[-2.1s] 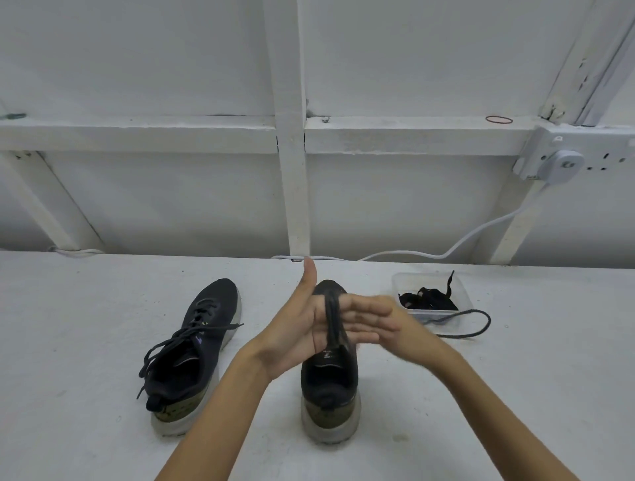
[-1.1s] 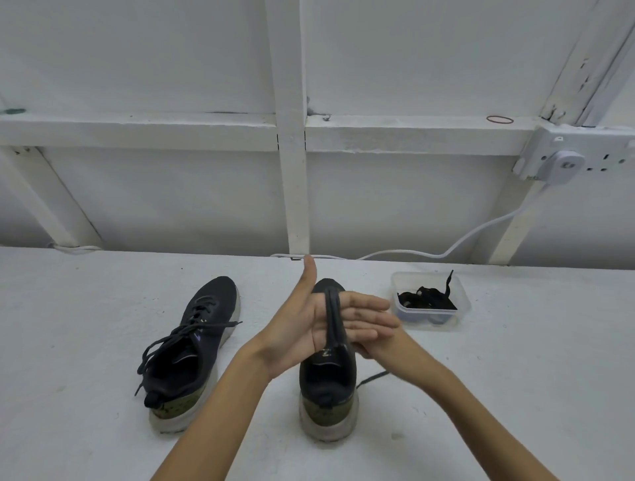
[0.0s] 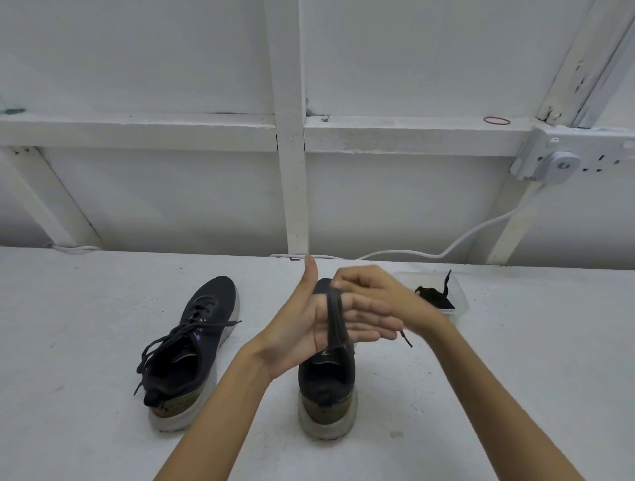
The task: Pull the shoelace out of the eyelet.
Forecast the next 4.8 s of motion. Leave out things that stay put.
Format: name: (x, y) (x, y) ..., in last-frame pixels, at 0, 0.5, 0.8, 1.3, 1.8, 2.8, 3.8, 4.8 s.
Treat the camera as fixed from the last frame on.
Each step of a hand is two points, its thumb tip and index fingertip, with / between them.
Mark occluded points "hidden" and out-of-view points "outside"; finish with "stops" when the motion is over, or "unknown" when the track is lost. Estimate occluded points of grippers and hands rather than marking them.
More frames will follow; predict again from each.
dark grey coiled shoelace: (335, 318) (326, 308) (332, 318) (334, 321) (331, 312) (344, 324) (355, 328) (444, 374)
left hand: (316, 258)/(390, 316) (308, 254)/(369, 295) (321, 269)/(376, 309) (322, 270)/(375, 299) (316, 268)/(366, 292) (335, 280)/(378, 305) (355, 285)/(399, 308) (462, 318)/(454, 370)
right hand: (334, 289)/(344, 305) (332, 343)/(335, 355) (336, 319)/(343, 321) (337, 305)/(344, 302) (330, 320)/(331, 305) (336, 343)/(337, 336) (407, 321)/(395, 296) (452, 334)/(446, 346)

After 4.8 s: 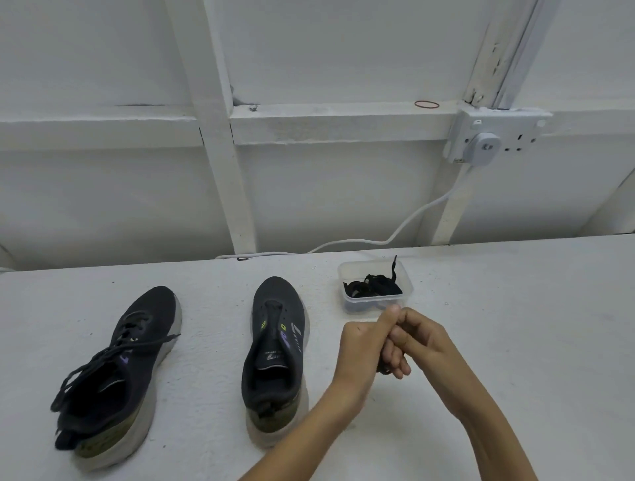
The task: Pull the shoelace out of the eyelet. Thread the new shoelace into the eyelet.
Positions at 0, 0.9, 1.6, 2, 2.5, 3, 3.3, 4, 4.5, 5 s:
dark grey coiled shoelace: (383, 365) (398, 346) (408, 344) (398, 340) stops
long dark grey shoelace: (115, 351) (115, 351) (115, 351) (115, 351) (115, 351) (115, 351) (125, 342) (117, 345) (124, 343) (123, 343)
left hand: (397, 306)/(391, 360) (410, 329)/(409, 345) (393, 348)/(388, 327) (308, 387)/(325, 366) (5, 400)/(18, 383) (66, 350)/(76, 340) (108, 355)/(111, 340) (102, 376)/(104, 352) (101, 372)/(102, 350) (67, 353)/(53, 335)
right hand: (388, 324)/(385, 336) (409, 338)/(400, 337) (412, 333)/(411, 329) (377, 325)/(384, 292) (245, 317)/(247, 277) (155, 351)/(134, 331) (162, 354)/(145, 327) (157, 273)/(150, 279) (172, 282)/(181, 266) (111, 366)/(114, 353)

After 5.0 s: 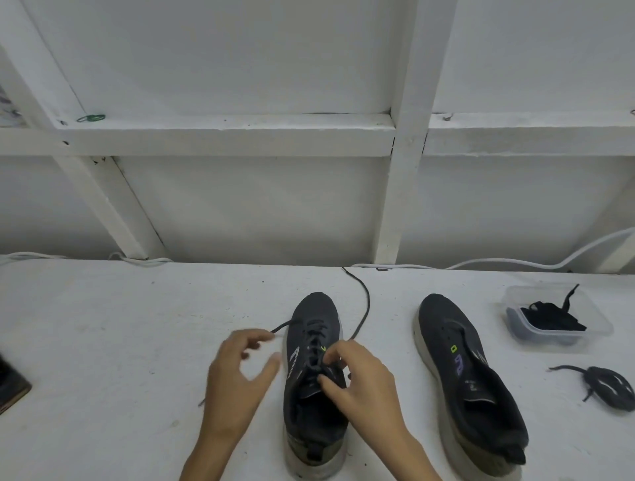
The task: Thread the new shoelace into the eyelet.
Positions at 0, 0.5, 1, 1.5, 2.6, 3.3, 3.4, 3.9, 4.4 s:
long dark grey shoelace: (316, 351) (314, 352) (325, 345) (336, 354) (317, 351) (319, 352) (323, 349) (327, 345) (329, 343)
left hand: (278, 356)/(275, 338) (300, 367)/(298, 358) (304, 370)/(309, 354) (294, 347)/(298, 337) (307, 367)/(302, 340) stops
right hand: (320, 375)/(325, 362) (328, 367)/(322, 359) (375, 339)/(366, 334) (422, 273)/(413, 275) (326, 363)/(325, 367) (327, 353)/(329, 361) (340, 324)/(341, 334) (355, 315)/(357, 324) (367, 310)/(366, 321)

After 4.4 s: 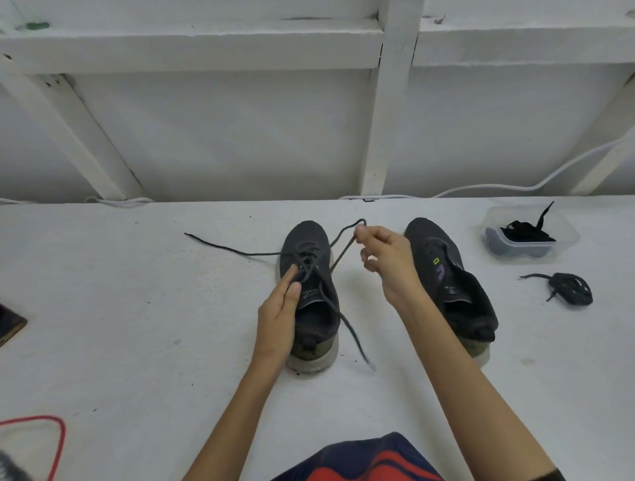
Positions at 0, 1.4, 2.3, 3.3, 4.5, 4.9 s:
long dark grey shoelace: (319, 263) (307, 267) (299, 262) (295, 262) (292, 262) (285, 266)
left hand: (296, 281)/(297, 262) (296, 281)/(301, 279) (282, 260)/(287, 269) (265, 242)/(265, 255) (269, 249)/(273, 261) (237, 231)/(241, 248)
right hand: (356, 227)/(354, 238) (308, 274)/(311, 258) (309, 278)/(316, 258) stops

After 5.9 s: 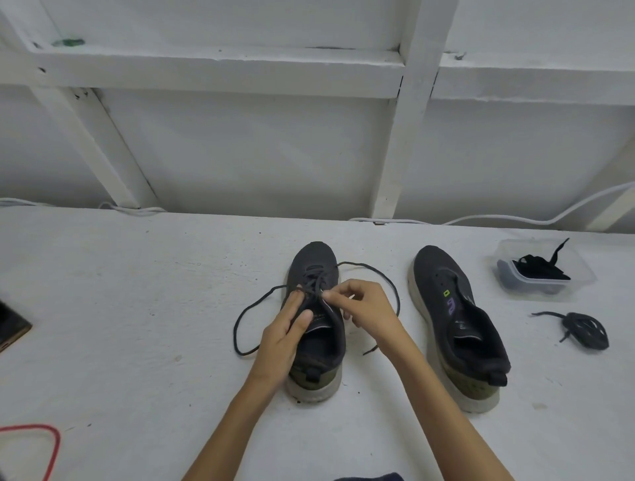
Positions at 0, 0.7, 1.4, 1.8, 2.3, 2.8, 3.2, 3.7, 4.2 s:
long dark grey shoelace: (317, 288) (329, 276) (332, 278) (335, 275) (347, 275) (351, 273) (322, 282) stops
left hand: (310, 310)/(304, 285) (310, 311)/(303, 285) (310, 311)/(303, 286) (310, 310)/(304, 285) (309, 311)/(304, 285) (309, 310)/(302, 285) (301, 295)/(306, 294) (304, 277)/(304, 281) (291, 272)/(291, 277)
right hand: (322, 291)/(327, 298) (345, 262)/(344, 271) (346, 265)/(346, 270) (352, 259)/(355, 271) (380, 247)/(377, 254) (369, 254)/(366, 264) (323, 294)/(317, 284) (317, 297)/(316, 281) (318, 299)/(318, 281)

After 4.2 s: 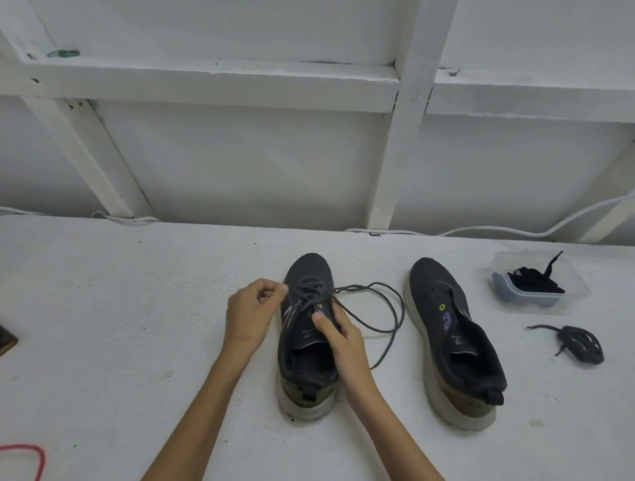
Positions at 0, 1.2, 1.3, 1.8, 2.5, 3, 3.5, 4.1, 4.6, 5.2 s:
long dark grey shoelace: (314, 296) (315, 299) (311, 293) (310, 294) (299, 288) (310, 293) (305, 291) (313, 288) (317, 287) (319, 290)
left hand: (286, 286)/(285, 291) (304, 300)/(298, 311) (282, 279)/(277, 296) (277, 281)/(278, 291) (230, 261)/(235, 275) (306, 320)/(297, 294) (306, 321)/(295, 294) (306, 319)/(298, 295) stops
right hand: (312, 313)/(313, 295) (312, 315)/(314, 295) (312, 315)/(316, 294) (311, 315)/(316, 292) (312, 315)/(318, 291) (320, 301)/(316, 298) (320, 279)/(325, 285) (331, 272)/(332, 279) (337, 269)/(338, 281) (321, 296)/(324, 304)

